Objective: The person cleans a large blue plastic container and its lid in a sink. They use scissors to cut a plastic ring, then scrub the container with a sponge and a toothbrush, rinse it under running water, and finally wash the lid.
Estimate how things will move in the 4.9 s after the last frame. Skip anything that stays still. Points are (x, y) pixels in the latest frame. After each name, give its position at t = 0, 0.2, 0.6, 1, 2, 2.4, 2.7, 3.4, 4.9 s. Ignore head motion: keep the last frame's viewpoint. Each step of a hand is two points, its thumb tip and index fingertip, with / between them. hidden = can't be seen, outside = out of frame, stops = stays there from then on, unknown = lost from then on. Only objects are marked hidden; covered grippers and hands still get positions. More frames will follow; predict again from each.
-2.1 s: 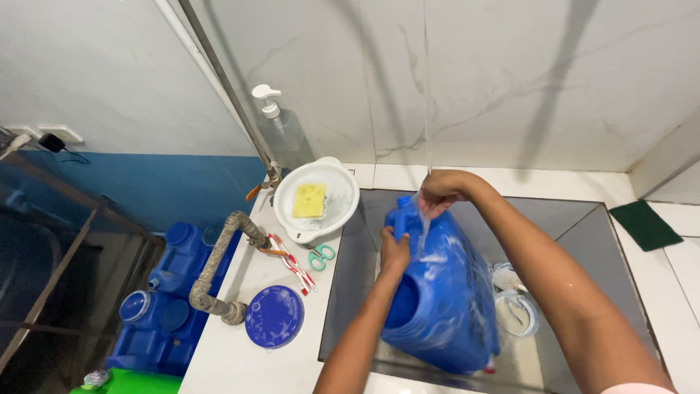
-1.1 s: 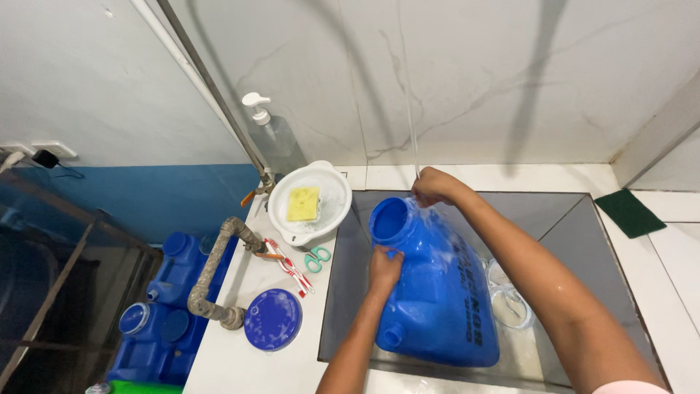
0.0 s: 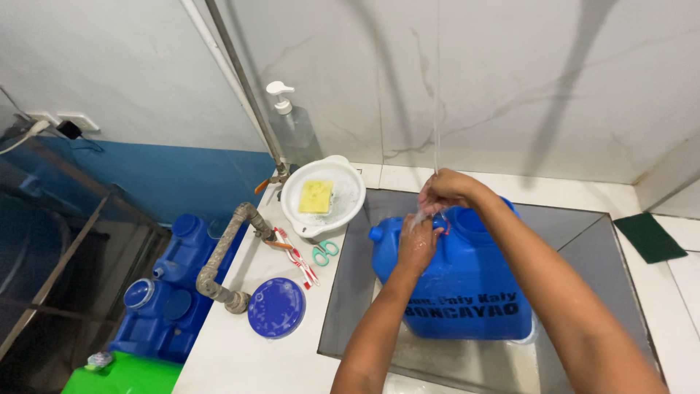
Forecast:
large blue plastic water container: (459, 274) (456, 280) (433, 301) (422, 310) (340, 291) (329, 283) (325, 282) (339, 282) (339, 293)
scissors with mint-green handles: (322, 251) (322, 251) (322, 251) (319, 258) (552, 271) (580, 295) (574, 292) (523, 279) (569, 302)
left hand: (443, 230)/(431, 218) (446, 240)/(430, 231) (412, 278)/(398, 272) (394, 308)/(389, 300) (219, 266)/(218, 260) (213, 249)/(216, 255) (216, 251)/(218, 258) (228, 253)/(220, 265) (218, 272)/(212, 280)
right hand: (429, 198)/(423, 200) (427, 192)/(426, 202) (401, 216)/(400, 220) (337, 259)/(339, 254) (549, 282)/(541, 256) (575, 306)/(560, 272) (570, 299)/(554, 276) (527, 270)/(523, 264) (556, 307)/(551, 284)

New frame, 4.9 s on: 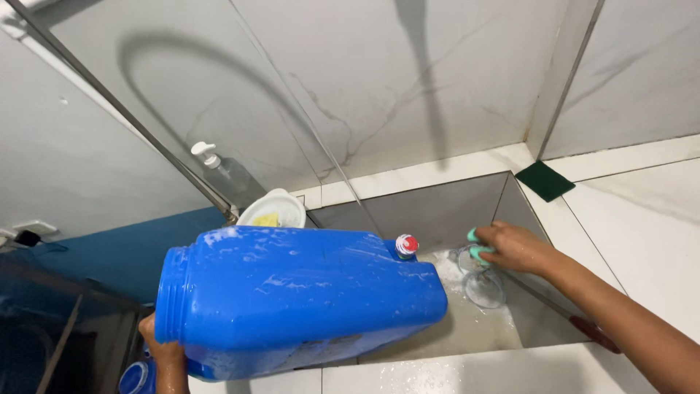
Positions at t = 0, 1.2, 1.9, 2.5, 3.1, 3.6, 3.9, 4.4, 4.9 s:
large blue plastic water container: (301, 298) (276, 303) (278, 309) (317, 290) (306, 297) (342, 272) (382, 271) (397, 270) (390, 270)
scissors with mint-green handles: (475, 247) (447, 237) (429, 231) (413, 224) (421, 192) (417, 174) stops
white plastic seal ring: (405, 247) (395, 244) (395, 245) (405, 230) hidden hidden hidden hidden hidden
left hand: (180, 305)/(178, 314) (179, 316)/(182, 321) (177, 323)/(178, 325) (207, 310)/(203, 308) (194, 326)/(187, 315) (269, 300)/(262, 298) (338, 280)/(332, 275) (374, 249)/(371, 258) (369, 260)/(357, 252)
right hand: (476, 257)/(469, 239) (458, 254)/(455, 233) (442, 244)/(444, 231) (419, 237)/(424, 236) (425, 198)/(431, 205) (374, 197)/(373, 199) (359, 194)/(363, 196) (362, 188)/(361, 197) (366, 188)/(366, 196)

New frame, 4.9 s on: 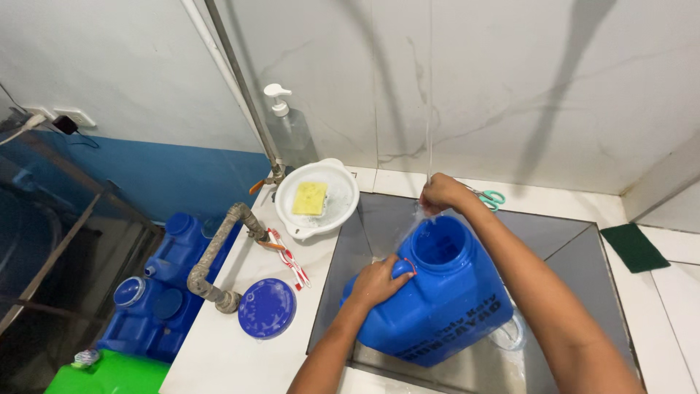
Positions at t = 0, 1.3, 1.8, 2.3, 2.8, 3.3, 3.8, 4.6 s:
large blue plastic water container: (432, 293) (462, 282) (451, 271) (449, 266) (433, 281) (436, 279) (428, 292) (402, 292)
red and white toothbrush: (290, 256) (290, 256) (290, 256) (290, 256) (290, 256) (290, 256) (290, 256) (310, 240)
left hand: (412, 276)/(398, 261) (455, 253)/(456, 229) (444, 251)/(443, 226) (456, 256)/(462, 231) (429, 258)/(412, 244) (404, 254)/(388, 248) (413, 273)/(396, 265) (379, 303)/(375, 290)
right hand: (426, 193)/(422, 202) (423, 191)/(419, 199) (423, 188)/(418, 194) (423, 190)/(416, 191) (423, 191)/(419, 198) (427, 190)/(424, 197) (406, 206)/(404, 212) (335, 243)/(330, 222)

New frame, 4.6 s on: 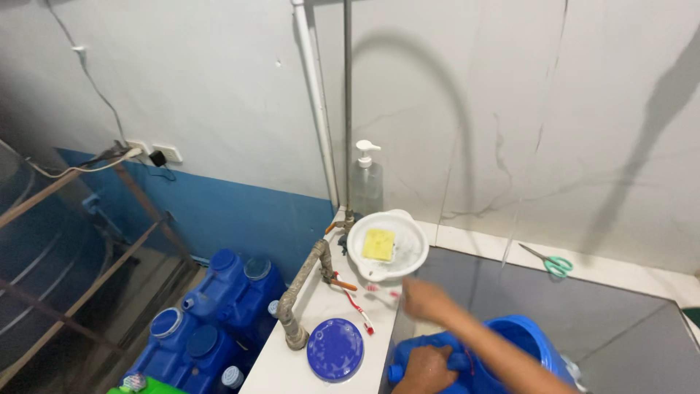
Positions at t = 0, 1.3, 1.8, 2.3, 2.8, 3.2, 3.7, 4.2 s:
large blue plastic water container: (481, 361) (442, 347) (439, 342) (414, 329) (409, 320) (413, 335) (407, 333) (477, 343)
red and white toothbrush: (389, 291) (638, 391) (626, 383) (644, 361) (615, 358) (633, 349) (641, 371) (641, 296)
left hand: (455, 370)/(450, 355) (327, 292)/(330, 268) (325, 293)/(329, 275) (306, 283)/(303, 289) (308, 285)/(303, 291) (311, 288)/(309, 290) (302, 290)/(301, 290) (380, 333)/(374, 321)
right hand: (411, 297)/(406, 276) outside/(627, 382) outside/(630, 379) (626, 377)/(613, 361) (599, 368)/(584, 354) (622, 346)/(609, 338) (627, 380)/(613, 371) (651, 316)/(631, 296)

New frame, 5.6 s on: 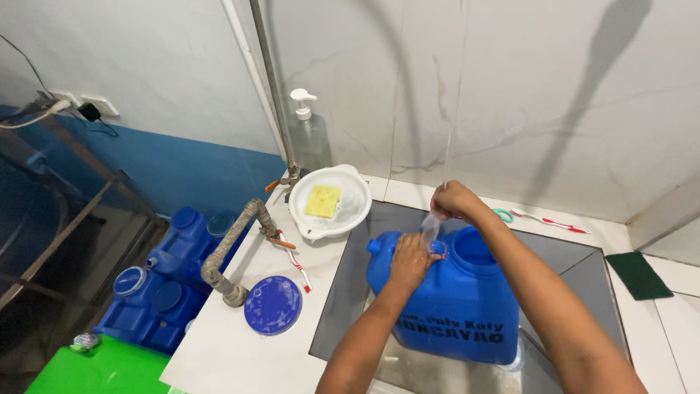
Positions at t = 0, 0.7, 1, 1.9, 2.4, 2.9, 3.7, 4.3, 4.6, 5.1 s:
large blue plastic water container: (451, 295) (444, 289) (416, 214) (385, 236) (388, 251) (386, 264) (388, 267) (430, 259) (513, 291) (555, 275)
left hand: (441, 259)/(426, 244) (371, 281)/(376, 280) (349, 296)/(368, 293) (278, 310)/(305, 302) (276, 315)/(298, 305) (260, 318)/(285, 307) (266, 326)/(286, 314) (268, 278)/(281, 259) (490, 244)/(469, 196) (584, 257)/(561, 201)
right hand: (437, 203)/(433, 208) (427, 250)/(427, 215) (416, 109)/(429, 74) (420, 103)/(434, 87) (423, 110)/(436, 104) (418, 135)/(441, 132) (408, 137)/(431, 133) (528, 223)/(541, 208) (535, 295)/(538, 282) (550, 311)/(560, 296)

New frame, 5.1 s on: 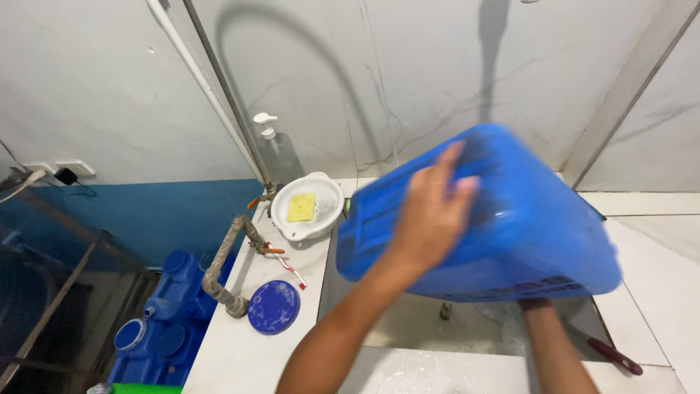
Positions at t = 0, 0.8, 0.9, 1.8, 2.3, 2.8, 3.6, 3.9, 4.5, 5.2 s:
large blue plastic water container: (481, 219) (405, 281) (404, 278) (402, 267) (404, 271) (392, 280) (370, 259) (307, 273) (340, 268) (415, 276)
left hand: (465, 185)/(450, 154) (388, 264)/(378, 259) (386, 256)/(375, 249) (384, 248)/(371, 253) (388, 261)/(379, 251) (374, 283)/(364, 276) (277, 273)/(276, 260) (209, 324)/(198, 310) (269, 296)/(268, 288) (388, 259)/(388, 249)
right hand: (497, 257)/(505, 244) (395, 206)/(393, 205) (396, 202)/(393, 206) (396, 189)/(399, 196) (394, 181)/(392, 189) (476, 247)/(470, 241) (454, 234)/(452, 221) (421, 196)/(407, 186) (383, 170)/(381, 175) (407, 174)/(411, 178)

